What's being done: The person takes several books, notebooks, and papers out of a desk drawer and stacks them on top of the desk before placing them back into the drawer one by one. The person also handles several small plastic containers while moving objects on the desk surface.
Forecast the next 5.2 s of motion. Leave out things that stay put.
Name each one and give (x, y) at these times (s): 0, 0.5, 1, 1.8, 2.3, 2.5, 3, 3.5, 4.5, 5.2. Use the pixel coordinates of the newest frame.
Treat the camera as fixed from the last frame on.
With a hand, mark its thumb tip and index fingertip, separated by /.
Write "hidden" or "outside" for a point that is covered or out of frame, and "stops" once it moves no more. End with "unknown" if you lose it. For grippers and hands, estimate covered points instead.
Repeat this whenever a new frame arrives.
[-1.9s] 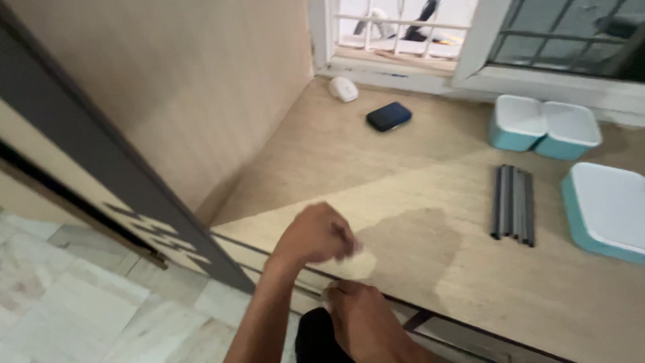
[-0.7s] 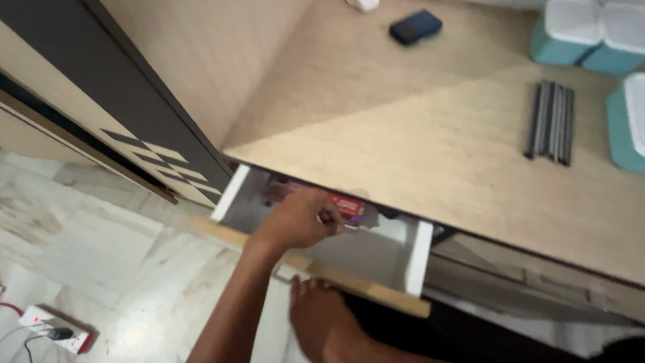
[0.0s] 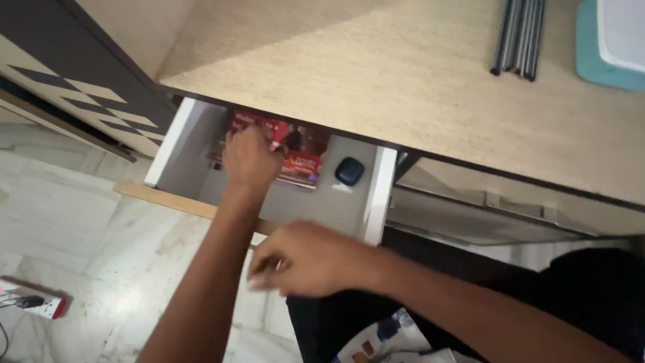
red health insurance brochure: (274, 146) (278, 150) (276, 151) (241, 195) outside (322, 26) (321, 16) stops
chemistry and physics revision books: hidden hidden hidden (247, 109) (247, 109) (247, 109) (273, 144) (276, 156) (258, 187) (299, 66)
left hand: (284, 147)/(270, 136) (272, 151)/(243, 119) (263, 156)/(218, 135) (125, 193)/(117, 204) (214, 19)/(205, 12) (253, 37)/(244, 13) (255, 157)/(236, 142) (253, 146)/(243, 127) (203, 160)/(205, 157) (212, 141)/(217, 97)
right hand: (258, 287)/(261, 280) (322, 166)/(315, 133) (317, 161)/(318, 141) (331, 216)/(316, 179) (361, 75)/(353, 25) (362, 69)/(359, 36) (307, 187)/(311, 169) (291, 170)/(314, 139) (302, 183)/(295, 186) (387, 70)/(376, 70)

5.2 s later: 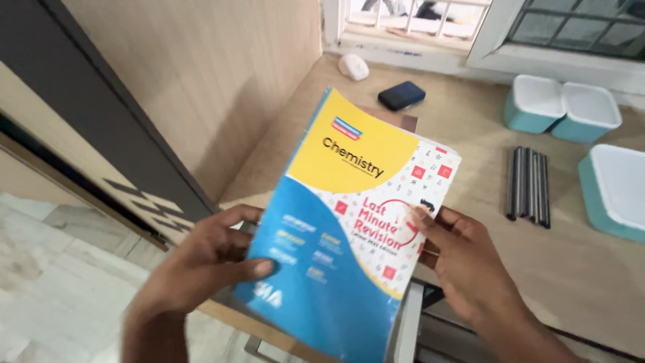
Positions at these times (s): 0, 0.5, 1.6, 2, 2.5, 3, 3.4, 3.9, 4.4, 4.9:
chemistry and physics revision books: (348, 222) (378, 182) (373, 170) stops
green illustrated booklet: hidden (308, 254) (308, 254) (304, 252) (305, 252) (301, 256) (269, 307) (336, 143) (374, 154) (370, 156)
left hand: (268, 269)/(273, 228) (331, 178)/(325, 184) (270, 286)/(267, 264) (283, 246)/(273, 229) (273, 253)/(267, 241) (266, 254)/(255, 243) (212, 325)/(209, 312) (262, 187)/(255, 184) (341, 170)/(330, 164) (272, 262)/(257, 262)
right hand: (414, 215)/(403, 210) (420, 166)/(420, 153) (347, 308)/(341, 306) (315, 271)/(321, 264) (335, 278)/(332, 268) (321, 269)/(324, 283) (323, 345)/outside (372, 252)/(366, 263) (407, 196)/(412, 208) (362, 270)/(368, 276)

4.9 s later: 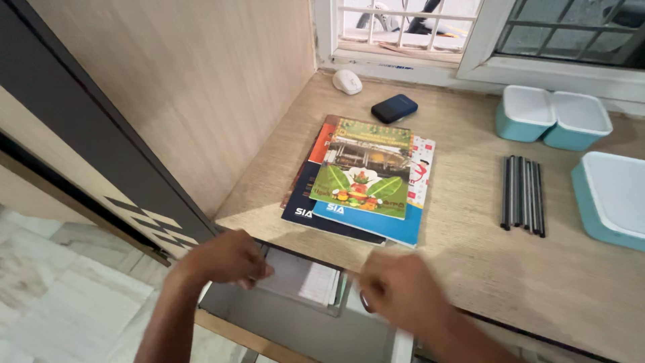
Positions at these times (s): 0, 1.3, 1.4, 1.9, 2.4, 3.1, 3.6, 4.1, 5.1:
white index notebook pages: (302, 279) (270, 307) (252, 322) (312, 225) (365, 183) (375, 130) stops
blue photo flyer with pale green border: (313, 280) (313, 280) (313, 280) (313, 280) (313, 280) (303, 276) (304, 277) (304, 273) (282, 320)
left hand: (271, 274)/(256, 273) (238, 288)/(224, 283) (198, 321)/(203, 298) (261, 255)/(262, 227) (337, 187)/(327, 185) (282, 279)/(274, 260) (281, 264)/(282, 254) (277, 266)/(262, 249) (258, 300)/(250, 264)
right hand: (357, 279)/(364, 285) (325, 299)/(318, 308) (314, 318)/(312, 319) (381, 249)/(384, 211) (405, 192)/(405, 185) (322, 310)/(328, 288) (322, 281)/(336, 272) (332, 281)/(330, 278) (354, 314)/(353, 340)

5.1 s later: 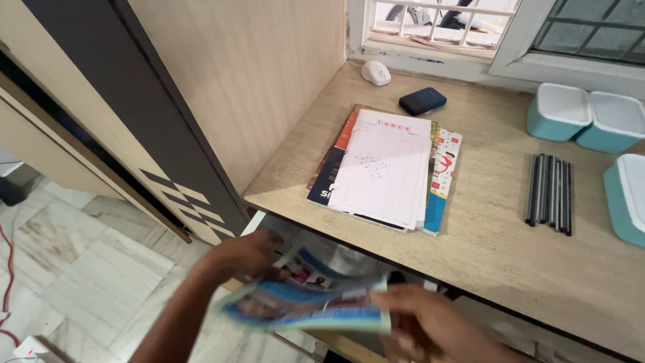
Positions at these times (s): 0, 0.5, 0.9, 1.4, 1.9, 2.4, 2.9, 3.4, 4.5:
blue photo flyer with pale green border: (307, 297) (343, 174) (389, 170) (369, 204) stops
spiral-bound stamp paper document: (338, 260) (338, 260) (338, 260) (338, 260) (324, 282) (316, 280) (296, 277) (293, 231) (382, 167)
left hand: (285, 277)/(277, 245) (279, 166)/(267, 128) (321, 174)/(314, 153) (307, 260)/(298, 235) (315, 235)/(313, 225) (305, 227)/(290, 224) (270, 232)/(267, 238) (221, 211)/(227, 204) (325, 183)/(318, 174)
right hand: (379, 296)/(376, 321) (408, 258)/(396, 270) (430, 204)/(447, 233) (337, 291)/(351, 266) (339, 263)/(357, 257) (337, 261)/(353, 240) (332, 263)/(343, 271) (364, 256)/(385, 206) (415, 168)/(419, 155)

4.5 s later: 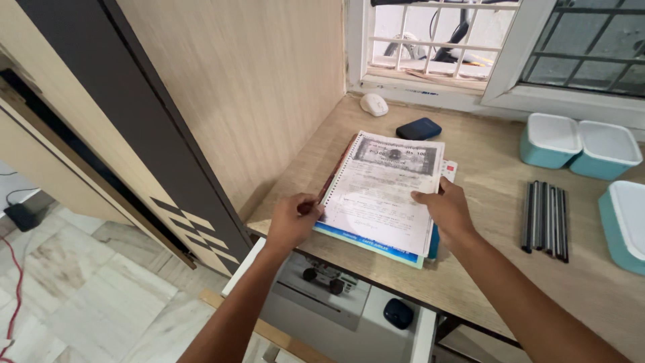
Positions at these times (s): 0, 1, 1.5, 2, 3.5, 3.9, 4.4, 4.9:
spiral-bound stamp paper document: (381, 194) (406, 148) stops
white SLM mixer truck brochure: (322, 287) (317, 283) (325, 291) (298, 324) (378, 187) stops
dark blue earbud case: (398, 314) (398, 314) (398, 314) (398, 314) (415, 319) (389, 330) (499, 231) (587, 195)
left hand: (325, 209)/(319, 200) (309, 277)/(305, 260) (305, 270)/(305, 255) (251, 297)/(244, 283) (398, 356)/(406, 305) (384, 352)/(375, 325) (486, 260)/(474, 212) (517, 190)/(511, 151)
right hand: (413, 194)/(417, 181) (332, 312)/(331, 295) (348, 285)/(353, 272) (337, 343)/(341, 322) (428, 234)/(434, 220) (463, 252)/(466, 242) (496, 240)/(474, 223) (573, 211)/(575, 193)

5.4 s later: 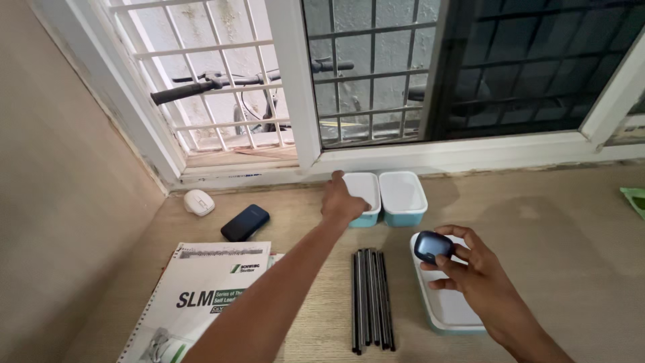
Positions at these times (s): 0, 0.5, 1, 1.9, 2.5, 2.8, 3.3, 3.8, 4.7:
dark blue earbud case: (433, 247) (453, 239) (476, 235) (574, 234) (598, 250) (612, 260) (637, 277) (574, 252) (495, 220)
small teal container with white lid: (361, 198) (341, 209) (326, 222) (326, 222) (326, 222) (326, 222) (326, 222) (326, 222) (332, 227)
small teal container with white lid: (402, 198) (402, 198) (402, 198) (517, 201) (571, 260) (575, 259) (573, 260) (572, 260) (464, 204)
left hand: (371, 208)/(339, 172) (318, 206)/(315, 197) (365, 202)/(352, 174) (504, 239)/(495, 157) (535, 296)/(556, 210) (543, 296)/(556, 205) (544, 297)/(554, 209) (534, 308)/(556, 217) (361, 238)/(339, 167)
right hand: (437, 251)/(437, 234) (462, 241)/(456, 228) (471, 218)/(478, 222) (539, 235)/(543, 216) (591, 298)/(567, 272) (590, 282)/(572, 266) (589, 286)/(571, 270) (584, 298)/(571, 272) (478, 224)/(473, 210)

